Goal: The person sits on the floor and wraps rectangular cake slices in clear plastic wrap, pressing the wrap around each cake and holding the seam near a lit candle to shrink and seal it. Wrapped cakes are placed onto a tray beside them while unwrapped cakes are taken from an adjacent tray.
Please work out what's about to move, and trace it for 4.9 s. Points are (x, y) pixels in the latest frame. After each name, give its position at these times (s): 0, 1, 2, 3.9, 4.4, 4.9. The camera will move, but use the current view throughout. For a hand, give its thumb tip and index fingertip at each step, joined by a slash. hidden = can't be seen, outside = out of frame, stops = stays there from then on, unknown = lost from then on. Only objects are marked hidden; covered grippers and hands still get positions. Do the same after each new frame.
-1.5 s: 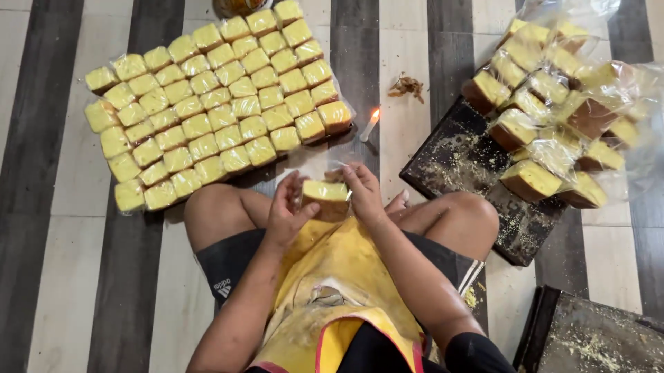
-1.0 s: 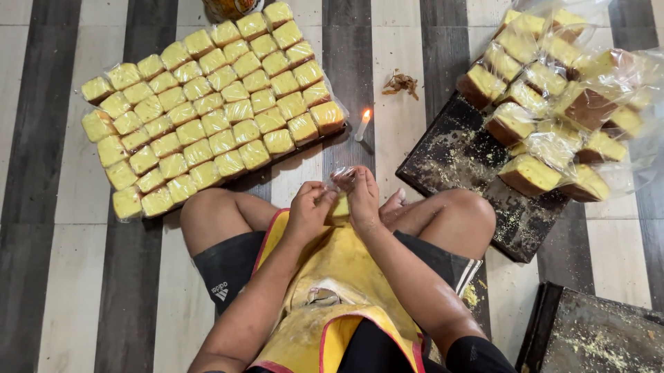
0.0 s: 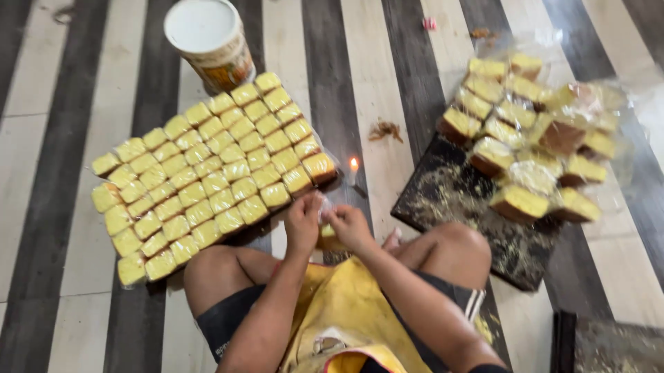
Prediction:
yellow cake slice in clear wrap: (329, 234) (339, 209) (269, 238) (81, 171) (80, 164) (76, 159)
left hand: (318, 198)/(315, 193) (340, 208)/(311, 188) (310, 250)/(256, 228) (118, 160)/(100, 171) (124, 153)/(90, 162) (134, 159)/(99, 153)
right hand: (328, 212)/(327, 216) (348, 196)/(341, 192) (294, 258)/(289, 229) unknown

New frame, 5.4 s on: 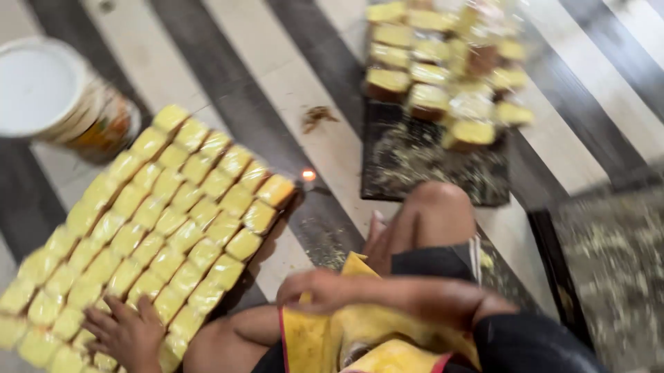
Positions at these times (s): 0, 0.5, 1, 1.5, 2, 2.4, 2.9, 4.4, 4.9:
yellow cake slice in clear wrap: (427, 102) (420, 97) (355, 243) (290, 298) (283, 287) (293, 284) (285, 284) (260, 292) (80, 358)
left hand: (146, 296)/(105, 295) (245, 309)/(234, 294) (375, 305)/(338, 271) (303, 312)/(272, 287) (228, 270)/(233, 271) (284, 274)/(284, 275) (256, 257)/(262, 256) (281, 308)/(260, 284) (118, 349)/(69, 359)
right hand: (289, 308)/(282, 306) (430, 93)/(434, 90) (362, 208)/(364, 202) (294, 281)/(279, 252) (293, 242)/(278, 253) (291, 238)/(278, 248) (273, 273)/(277, 269) (267, 262)/(271, 275) (364, 181)/(355, 194)

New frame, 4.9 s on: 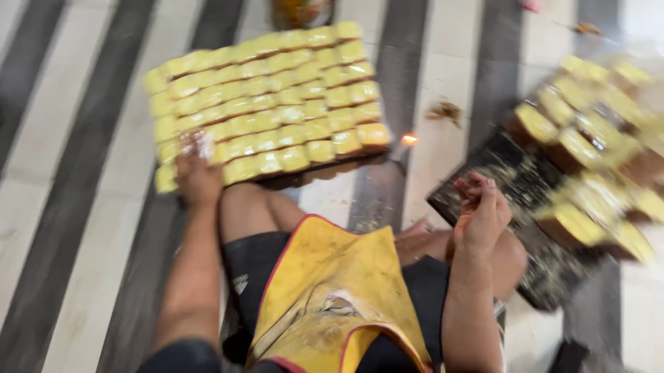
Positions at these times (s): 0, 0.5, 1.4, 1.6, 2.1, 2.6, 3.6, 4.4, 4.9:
yellow cake slice in clear wrap: (197, 148) (220, 161) stops
yellow cake slice in clear wrap: (570, 225) (610, 224) (399, 274) (376, 247) (386, 235) (375, 245) (417, 175) (355, 186) (226, 142)
left hand: (218, 164)/(192, 143) (315, 193)/(300, 175) (385, 256)/(388, 242) (360, 231)/(367, 229) (372, 215)/(360, 204) (364, 211)/(367, 213) (415, 154)/(409, 155) (352, 210)/(357, 180) (251, 159)/(220, 139)
right hand: (493, 183)/(475, 187) (630, 217)/outside (395, 244)/(396, 233) (431, 234)/(433, 192) (410, 209)/(384, 214) (387, 211)/(398, 204) (417, 156)/(410, 161) (376, 179)/(366, 189) (406, 178)/(394, 181)

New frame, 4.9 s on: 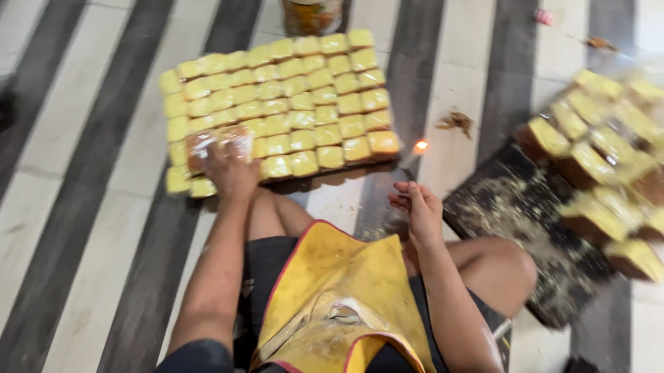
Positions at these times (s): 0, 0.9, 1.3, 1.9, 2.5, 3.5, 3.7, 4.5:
yellow cake slice in clear wrap: (236, 145) (274, 167) stops
yellow cake slice in clear wrap: (591, 219) (615, 208) (437, 248) (375, 240) (374, 236) (373, 236) (381, 219) (403, 187)
left hand: (259, 162)/(229, 142) (372, 245)/(373, 233) (407, 261)/(401, 213) (374, 258)/(373, 224) (377, 246)/(376, 216) (371, 194)/(376, 197) (383, 186)/(384, 186) (377, 195)/(374, 186)
right hand: (412, 184)/(400, 187) (655, 193)/(656, 199) (477, 230)/(477, 223) (405, 260)/(418, 221) (400, 223)/(390, 225) (383, 224)/(381, 223) (389, 209)/(387, 211) (423, 168)/(413, 175)

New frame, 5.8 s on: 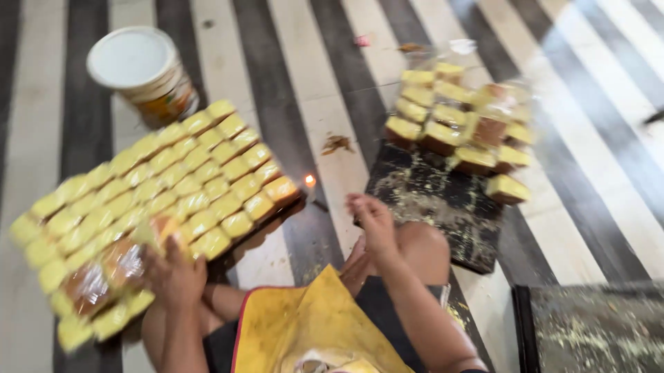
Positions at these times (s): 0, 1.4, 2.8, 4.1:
yellow cake slice in clear wrap: (507, 190) (289, 287) (276, 282) (297, 237)
left hand: (204, 255)/(168, 235) (289, 294)/(281, 268) (243, 265)/(236, 266) (289, 219)/(286, 213)
right hand: (358, 201)/(352, 201) (344, 216)/(349, 194) (295, 244)/(286, 250) (299, 204)/(295, 215)

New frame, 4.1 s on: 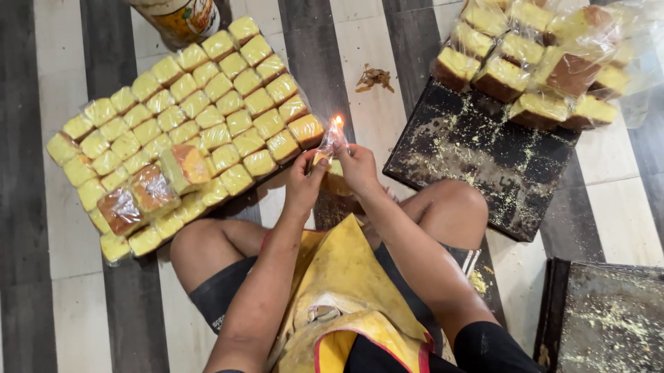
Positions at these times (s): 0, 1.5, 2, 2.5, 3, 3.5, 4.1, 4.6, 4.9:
yellow cake slice in clear wrap: (332, 178) (217, 143) (220, 150) stops
yellow cake slice in clear wrap: (455, 68) (455, 68) (455, 68) (476, 61) (365, 263) (328, 206) (316, 225) (316, 231) (314, 226)
left hand: (324, 160)/(322, 152) (240, 156)/(197, 143) (254, 164)/(237, 153) (296, 167)/(294, 161) (363, 277)/(373, 237) (314, 229)/(289, 200) (298, 221)/(288, 211) (297, 209)/(303, 213) (297, 192)/(302, 197)
right hand: (336, 143)/(332, 153) (331, 171)/(325, 176) (465, 79)/(483, 60) (489, 60)/(499, 58) (366, 239)/(368, 231) (343, 187)/(329, 192) (337, 192)/(321, 190) (307, 208)/(315, 199) (302, 217)/(306, 215)

